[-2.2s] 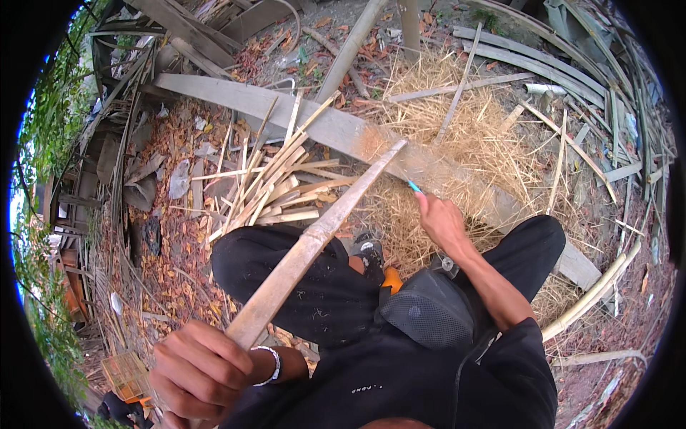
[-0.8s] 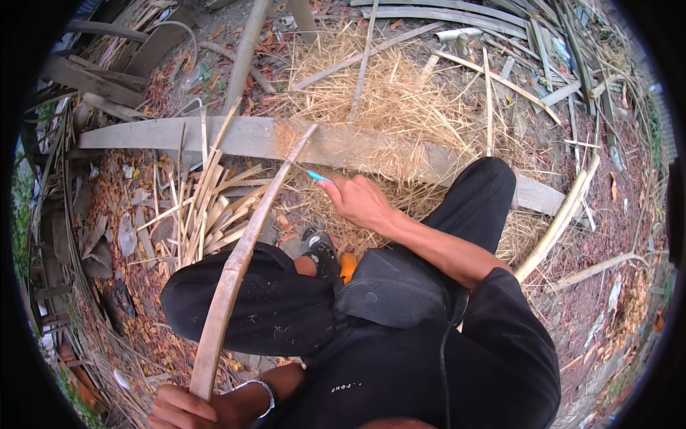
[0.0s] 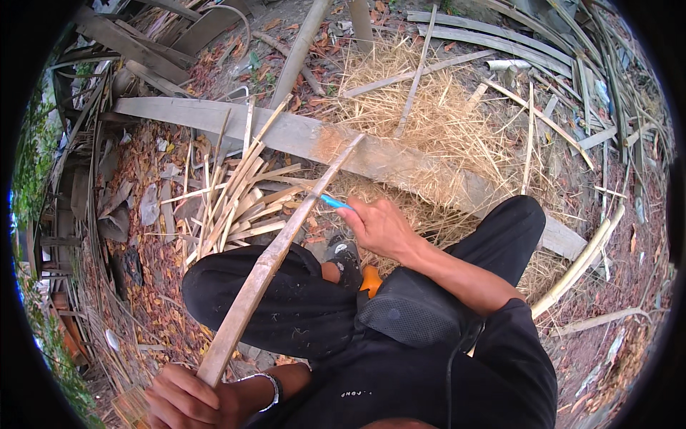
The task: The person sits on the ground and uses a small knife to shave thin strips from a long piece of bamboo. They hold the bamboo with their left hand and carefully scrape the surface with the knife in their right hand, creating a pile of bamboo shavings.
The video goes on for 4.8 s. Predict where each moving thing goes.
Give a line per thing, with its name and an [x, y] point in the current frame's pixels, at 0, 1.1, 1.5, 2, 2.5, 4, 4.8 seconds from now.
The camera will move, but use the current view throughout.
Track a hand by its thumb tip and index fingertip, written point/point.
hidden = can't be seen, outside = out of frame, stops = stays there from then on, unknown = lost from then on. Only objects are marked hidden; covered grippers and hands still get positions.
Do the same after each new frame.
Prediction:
long bamboo strip: [272, 257] [267, 257] [261, 252] [261, 257] [257, 247] [260, 267] [276, 263]
small blue-handled knife: [331, 201] [350, 175] [340, 168] [347, 158] [376, 142] [377, 138] [348, 195]
left hand: outside outside outside outside [131, 418]/[168, 417] outside/[196, 428] outside
right hand: [343, 206]/[356, 212] [362, 183]/[375, 197] [351, 178]/[362, 186] [357, 164]/[370, 181] [377, 145]/[389, 157] [370, 144]/[381, 157] [358, 195]/[373, 213]

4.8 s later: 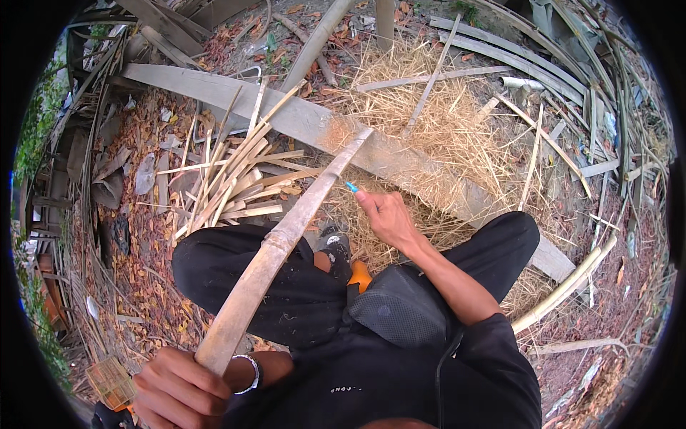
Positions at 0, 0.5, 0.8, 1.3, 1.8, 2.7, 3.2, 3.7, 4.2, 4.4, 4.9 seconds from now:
long bamboo strip: [279, 242] [268, 237] [265, 242] [260, 244] [240, 232] [237, 237] [235, 254] [251, 238] [252, 238] [257, 238] [258, 232]
small blue-handled knife: [352, 187] [353, 165] [359, 162] [385, 141] [381, 137] [334, 175] [367, 161] [348, 163] [363, 150] [379, 140] [371, 135]
left hand: outside outside/[179, 427] outside/[175, 425] [139, 411]/[168, 400] [111, 373]/[142, 377] [102, 364]/[141, 371] [117, 394]/[165, 390] [127, 404]/[170, 400] [127, 409]/[166, 399] [130, 417]/[170, 403] [118, 412]/[162, 404]
right hand: [362, 188]/[374, 207] [360, 174]/[373, 192] [368, 167]/[381, 189] [384, 141]/[399, 158] [383, 136]/[396, 148] [335, 184]/[357, 191] [374, 172]/[383, 189] [359, 168]/[373, 183] [370, 153]/[382, 172] [379, 148]/[391, 165] [377, 139]/[387, 158]

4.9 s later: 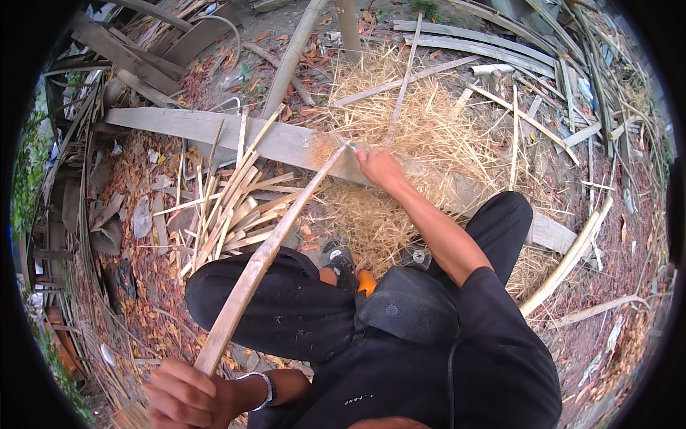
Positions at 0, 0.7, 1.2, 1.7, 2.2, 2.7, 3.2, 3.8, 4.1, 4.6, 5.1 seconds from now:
long bamboo strip: [263, 256] [256, 289] [248, 280] [249, 291] [114, 383] [160, 406] [212, 422] [242, 273] [244, 272] [249, 271] [225, 278]
small blue-handled knife: [353, 147] [337, 188] [363, 176] [303, 248] [313, 193] [406, 178] [357, 201] [318, 215] [321, 213] [336, 181] [309, 187]
right hand: [359, 150]/[372, 167] [350, 190]/[361, 206] [362, 180]/[374, 193] [316, 247]/[337, 262] [326, 202]/[336, 210] [408, 152]/[412, 182] [362, 210]/[376, 222] [323, 228]/[340, 237] [325, 216]/[345, 225] [340, 185]/[356, 203] [313, 190]/[333, 194]

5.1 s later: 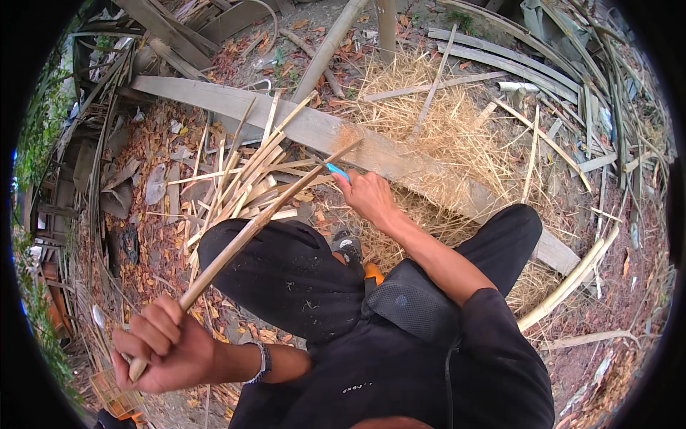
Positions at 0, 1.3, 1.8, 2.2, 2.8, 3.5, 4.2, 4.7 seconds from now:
long bamboo strip: [253, 227] [250, 229] [250, 227] [251, 228] [277, 221] [276, 228] [261, 222] [242, 228]
small blue-handled knife: [336, 169] [357, 164] [375, 144] [382, 147] [347, 190] [350, 180] [357, 169] [340, 182]
left hand: [112, 349]/[152, 359] [109, 365]/[139, 358] [100, 354]/[138, 353] [113, 349]/[147, 357] [160, 413]/[186, 397] [146, 404]/[177, 391] [119, 364]/[158, 368] [83, 344]/[119, 360]
right hand: [340, 172]/[357, 180] [367, 164]/[379, 180] [374, 148]/[387, 161] [383, 151]/[397, 165] [352, 200]/[365, 216] [358, 177]/[368, 196] [362, 175]/[370, 194] [342, 186]/[350, 200]

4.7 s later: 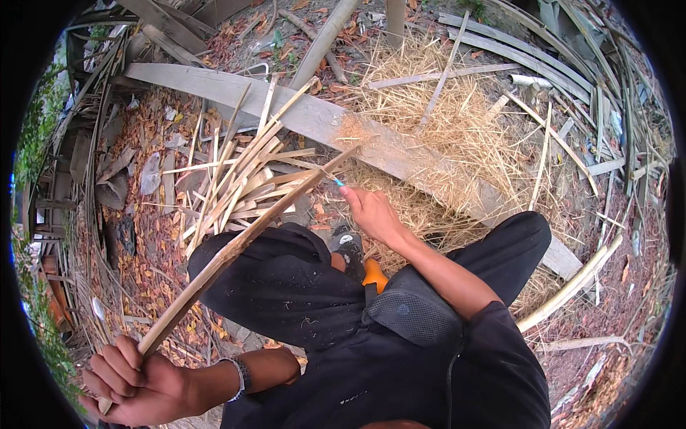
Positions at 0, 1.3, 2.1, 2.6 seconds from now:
long bamboo strip: [229, 252] [253, 263] [250, 265] [250, 271]
small blue-handled knife: [339, 183] [303, 240] [350, 177] [332, 186]
right hand: [341, 190]/[350, 202] [317, 248]/[335, 248] [351, 189]/[365, 201] [347, 185]/[366, 201]

